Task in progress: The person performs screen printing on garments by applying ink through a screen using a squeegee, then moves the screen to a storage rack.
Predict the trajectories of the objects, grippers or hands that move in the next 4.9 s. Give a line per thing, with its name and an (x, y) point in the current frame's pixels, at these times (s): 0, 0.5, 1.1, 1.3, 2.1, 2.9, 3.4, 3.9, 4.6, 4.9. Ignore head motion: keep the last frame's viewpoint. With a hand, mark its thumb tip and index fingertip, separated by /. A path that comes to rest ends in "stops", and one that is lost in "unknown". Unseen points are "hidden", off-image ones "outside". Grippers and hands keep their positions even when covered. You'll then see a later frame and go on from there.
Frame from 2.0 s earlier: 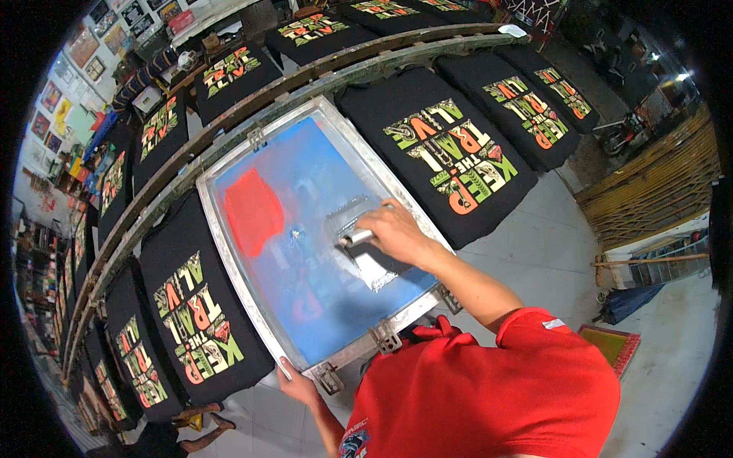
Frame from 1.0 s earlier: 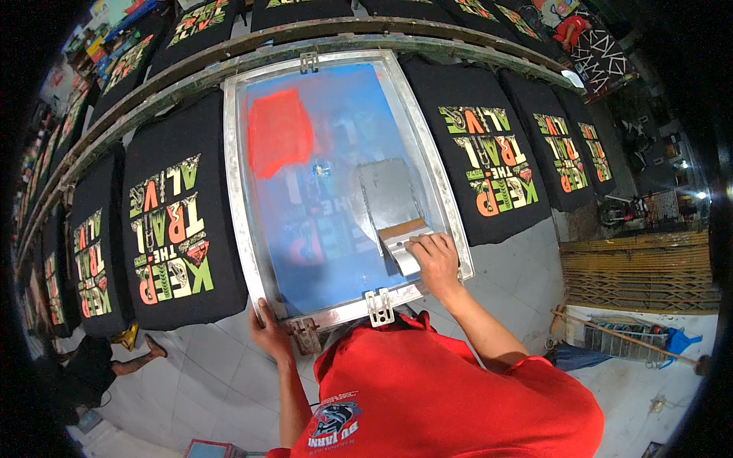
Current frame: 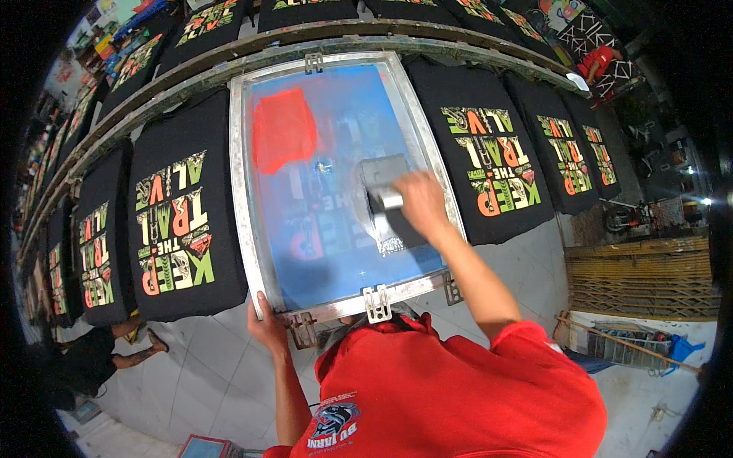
blue printing screen with aluminum frame: (338, 183) (338, 183) (338, 180) (331, 186) (306, 186) (159, 231) (195, 217) (197, 214) (188, 219) (186, 218)
small metal-handled squeegee: (392, 197) (413, 264) (408, 163) (453, 190) (452, 166) (246, 205) (231, 216) (191, 254) (190, 206) (196, 262)
left hand: (261, 295)/(261, 293) (259, 295)/(264, 296) (262, 290)/(264, 291) (264, 290)/(260, 288) (244, 306)/(238, 301) (132, 318)/(134, 312) (139, 316)/(143, 311) stops
right hand: (409, 194)/(398, 188) (419, 268)/(414, 260) (411, 174)/(416, 150) (460, 176)/(458, 171) (464, 148)/(451, 147) (246, 188)/(256, 184) (225, 207)/(242, 202) (201, 259)/(194, 247) (195, 203)/(195, 202) (199, 264)/(198, 260)

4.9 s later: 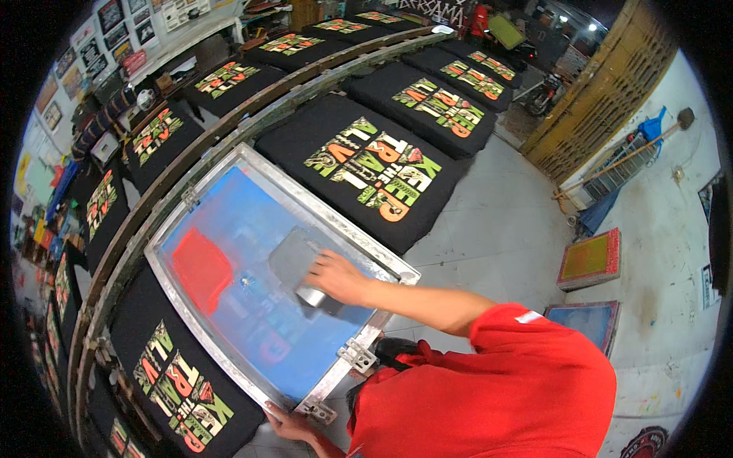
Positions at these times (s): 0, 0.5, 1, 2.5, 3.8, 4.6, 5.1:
blue printing screen with aluminum frame: (266, 278) (270, 277) (268, 284) (265, 283) (176, 403) (191, 376) (190, 376)
small metal-handled squeegee: (315, 286) (357, 311) (280, 242) (351, 208) (221, 336) (202, 354) (193, 385)
left hand: (267, 403)/(264, 403) (267, 401)/(266, 403) (267, 402)/(264, 401) (270, 402)/(266, 401) outside outside outside
right hand: (320, 285)/(317, 284) (362, 317)/(353, 313) (287, 230)/(276, 233) (350, 193)/(352, 194) (213, 327)/(218, 314) (195, 359)/(202, 345) (202, 381)/(190, 377)

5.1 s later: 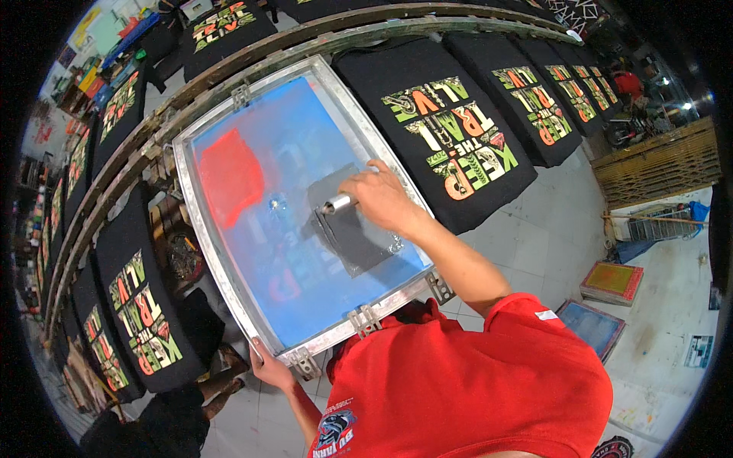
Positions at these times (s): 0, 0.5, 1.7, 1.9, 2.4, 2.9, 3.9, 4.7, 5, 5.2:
blue printing screen with aluminum frame: (295, 210) (296, 213) (299, 211) (299, 211) (297, 213) (301, 209) (236, 266) (170, 310) (162, 300) (157, 293)
small metal-handled squeegee: (344, 202) (330, 181) (340, 193) (374, 257) (367, 238) (383, 172) (354, 195) (247, 240) (229, 238) (222, 241)
left hand: (255, 343)/(252, 339) (258, 337)/(255, 335) (258, 335)/(254, 333) (259, 338)/(255, 335) (260, 339)/(257, 337) (259, 337)/(254, 333) (218, 379)/(214, 373) (179, 395)/(179, 390) (168, 385)/(170, 383) (159, 377)/(162, 374)
right hand: (364, 197)/(348, 190) (349, 176)/(334, 172) (357, 182)/(344, 180) (389, 260)/(377, 254) (381, 243)/(369, 236) (380, 159)/(386, 154) (361, 181)/(354, 180) (243, 228)/(248, 219) (224, 229)/(232, 221) (217, 232)/(225, 222)

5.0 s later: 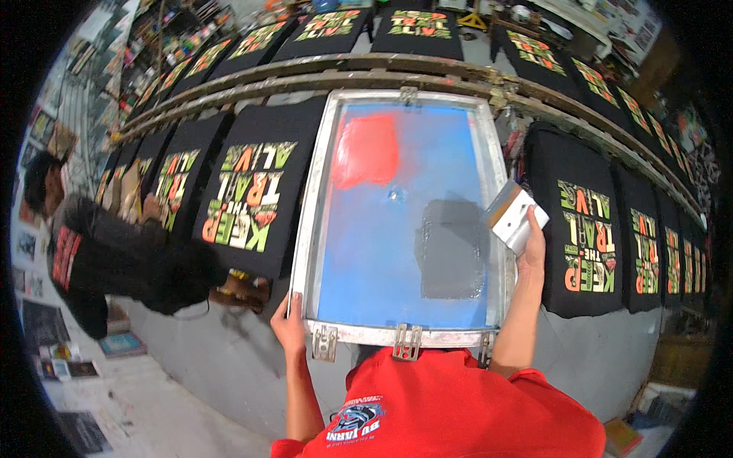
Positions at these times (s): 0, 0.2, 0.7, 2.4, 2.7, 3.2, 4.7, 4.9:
small metal-handled squeegee: (515, 216) (507, 213) (516, 225) (433, 263) (450, 210) (436, 282) (434, 290) (444, 225)
left hand: (296, 294)/(291, 292) (287, 279)/(286, 277) (292, 277)/(290, 274) (298, 278)/(295, 276) stops
right hand: (530, 208)/(521, 205) (522, 204)/(514, 201) (531, 217)/(522, 213) (444, 267)/(432, 265) (460, 218)/(454, 212) (445, 296)/(439, 283) (439, 297)/(437, 284) (457, 233)/(456, 222)

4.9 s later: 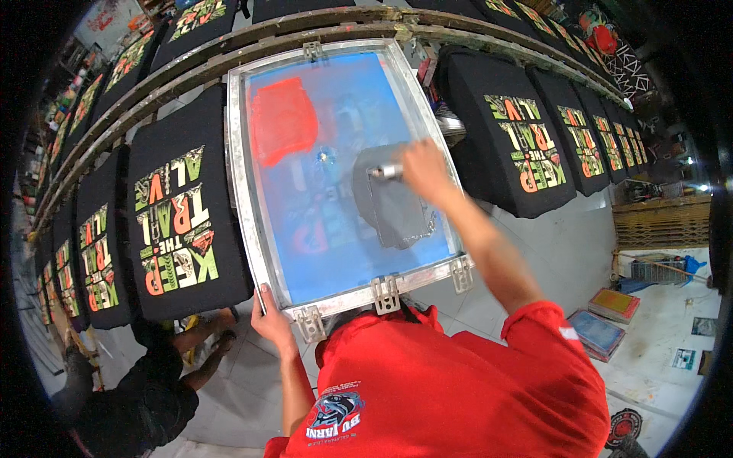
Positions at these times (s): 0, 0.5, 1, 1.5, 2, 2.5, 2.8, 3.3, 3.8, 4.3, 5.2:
blue printing screen with aluminum frame: (339, 174) (335, 174) (323, 179) (188, 216) (159, 230) (190, 217) (197, 214) (197, 218) (185, 221) stops
small metal-handled squeegee: (392, 171) (467, 158) (466, 145) (322, 168) (249, 191) (252, 191) (212, 213) (192, 246) (194, 210) (212, 288) (210, 287)
left hand: (264, 287)/(259, 285) (262, 287)/(256, 286) (252, 297)/(247, 294) (154, 323)/(156, 319) (130, 320)/(135, 318) (136, 318)/(141, 315) (141, 316)/(145, 314) stops
right hand: (408, 174)/(402, 164) (479, 146)/(466, 147) (479, 129)/(464, 129) (330, 150)/(332, 147) (249, 175)/(259, 170) (249, 181)/(264, 177) (202, 227)/(220, 210) (205, 241)/(195, 236) (204, 206)/(198, 204) (221, 296)/(215, 288) (216, 287)/(210, 280)

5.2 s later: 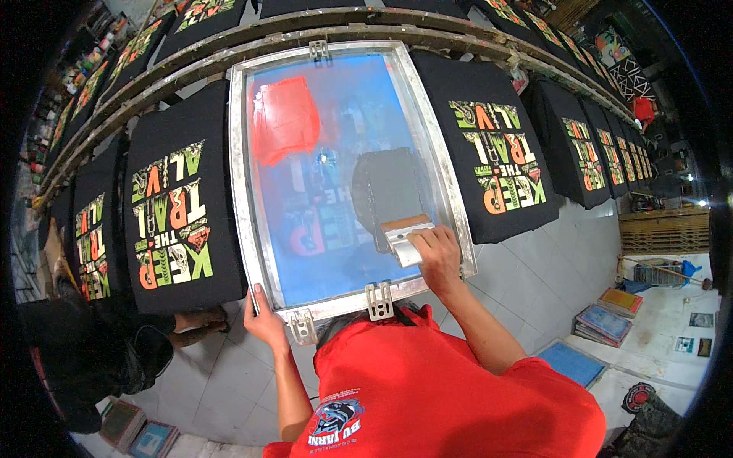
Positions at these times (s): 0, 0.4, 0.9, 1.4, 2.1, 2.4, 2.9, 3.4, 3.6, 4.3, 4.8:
blue printing screen with aluminum frame: (339, 176) (339, 175) (339, 176) (341, 175) (368, 167) (334, 174) (166, 228) (156, 221) (160, 224) (182, 215) (184, 216)
small metal-handled squeegee: (410, 239) (416, 268) (393, 153) (456, 161) (499, 175) (488, 193) (272, 203) (253, 197) (240, 197) (209, 279) (207, 249)
left hand: (256, 288)/(250, 287) (256, 288)/(252, 288) (255, 284)/(249, 283) (244, 289)/(238, 288) (267, 297)/(258, 293) (229, 290)/(223, 284) (131, 324)/(137, 322) (125, 309)/(130, 308) (132, 311)/(137, 309) stops
right hand: (419, 238)/(412, 231) (424, 274)/(416, 265) (409, 160)/(404, 145) (465, 147)/(457, 146) (518, 166)/(499, 162) (505, 180)/(490, 172) (274, 188)/(281, 179) (252, 179)/(263, 174) (231, 192)/(250, 181) (213, 282)/(210, 272) (213, 253)/(208, 244)

